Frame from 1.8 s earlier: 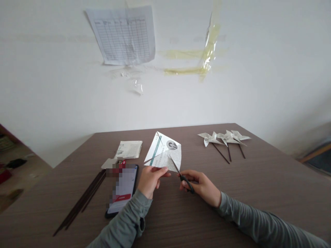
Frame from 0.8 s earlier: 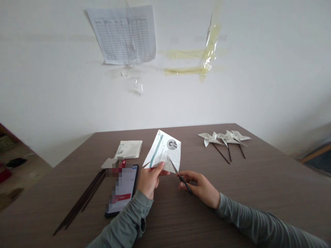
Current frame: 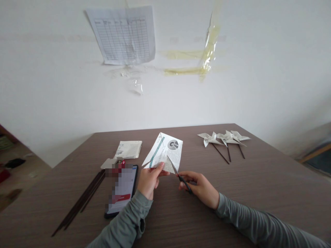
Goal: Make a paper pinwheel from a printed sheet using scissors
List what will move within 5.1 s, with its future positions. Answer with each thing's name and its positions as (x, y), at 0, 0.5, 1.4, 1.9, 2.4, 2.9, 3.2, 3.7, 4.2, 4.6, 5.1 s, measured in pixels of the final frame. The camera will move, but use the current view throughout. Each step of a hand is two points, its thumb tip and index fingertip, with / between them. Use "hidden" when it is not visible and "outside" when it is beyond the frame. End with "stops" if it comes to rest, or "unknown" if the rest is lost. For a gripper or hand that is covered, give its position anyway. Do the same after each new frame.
printed paper square with a portrait: (163, 152) (163, 152) (165, 158) (173, 162) (176, 165) (177, 159) (178, 162) (178, 159) (177, 159) (175, 158) (169, 153)
black-handled scissors: (180, 177) (181, 178) (190, 172) (195, 160) (194, 164) (195, 162) (196, 162) (196, 160) (195, 161) stops
left hand: (168, 164)/(164, 164) (169, 162)/(164, 167) (164, 162)/(161, 167) (171, 169)/(169, 168) unknown
right hand: (175, 184)/(173, 179) (175, 184)/(173, 179) (184, 176)/(183, 168) (192, 165)/(191, 157) (190, 167)/(191, 160) (186, 164)/(192, 159) (187, 164)/(193, 157) (187, 163)/(194, 157) (185, 166)/(191, 159) (185, 165)/(191, 159) (186, 165)/(187, 160)

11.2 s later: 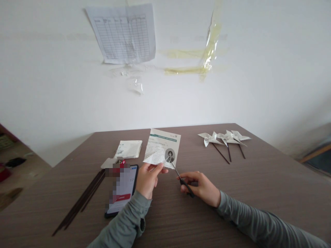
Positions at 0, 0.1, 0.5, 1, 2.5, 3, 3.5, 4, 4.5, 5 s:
left hand: (165, 163)/(160, 162) (165, 163)/(160, 162) (165, 164)/(160, 162) (165, 164)/(161, 163) (168, 166)/(164, 166) stops

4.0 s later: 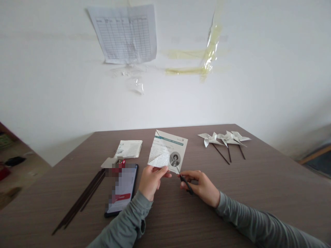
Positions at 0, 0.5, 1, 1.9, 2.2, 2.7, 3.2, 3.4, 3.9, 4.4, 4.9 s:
printed paper square with a portrait: (168, 151) (168, 151) (168, 152) (166, 156) (169, 164) (170, 169) (178, 169) (181, 173) (181, 173) (180, 172) (179, 171)
black-handled scissors: (183, 178) (183, 178) (183, 178) (191, 178) (196, 169) (191, 162) (189, 164) (187, 168) (183, 173) (179, 173) (175, 174)
left hand: (169, 167)/(166, 167) (167, 166)/(167, 167) (167, 167)/(166, 167) (163, 165)/(164, 165) (166, 170)/(167, 170) (161, 175)/(158, 161) (171, 182)/(174, 172) (173, 184)/(177, 174) (173, 184)/(175, 178) (174, 185)/(175, 176) (173, 186)/(176, 186)
right hand: (174, 183)/(175, 182) (174, 184)/(175, 181) (174, 183)/(175, 182) (188, 187)/(189, 180) (189, 172)/(189, 166) (193, 169)/(187, 163) (192, 170)/(186, 164) (190, 174)/(185, 168) (186, 173)/(183, 175) (191, 176)/(181, 173) (183, 176)/(179, 178)

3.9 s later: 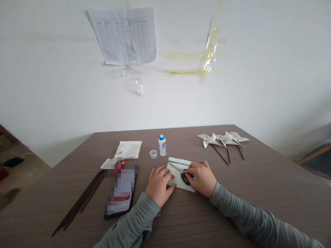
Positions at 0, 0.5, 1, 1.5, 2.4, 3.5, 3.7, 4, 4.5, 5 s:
black-handled scissors: (182, 174) (178, 175) (175, 175) (166, 174) (144, 153) stops
left hand: (172, 185)/(175, 179) (174, 186)/(174, 178) (173, 187)/(176, 187) (161, 183)/(168, 185) (136, 156)/(140, 160) (158, 170)/(163, 165) (172, 182)/(176, 171) (171, 181)/(175, 171) (167, 181)/(171, 169) (158, 179)/(160, 169)
right hand: (186, 174)/(183, 176) (190, 177)/(180, 174) (182, 177)/(179, 179) (184, 175)/(178, 169) (183, 176)/(178, 170) (185, 176)/(179, 169) (184, 176)/(178, 170) (182, 179)/(176, 169) (183, 183)/(175, 169) (181, 168)/(175, 161)

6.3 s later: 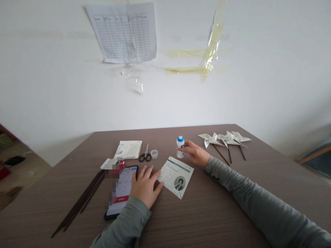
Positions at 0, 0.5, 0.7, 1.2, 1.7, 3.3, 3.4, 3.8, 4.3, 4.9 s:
white glue bottle with blue tip: (180, 147) (184, 149) (189, 149) (188, 154) (182, 161) (185, 158) (184, 159) (183, 165) stops
left hand: (157, 181)/(160, 171) (157, 182)/(160, 172) (158, 181)/(161, 172) (162, 183)/(166, 175) (163, 183)/(168, 175) (166, 183)/(169, 175) stops
right hand: (189, 153)/(174, 150) (192, 155)/(178, 152) (193, 152)/(181, 148) (182, 157)/(188, 160) (176, 166)/(182, 165) (179, 161)/(184, 162) unknown

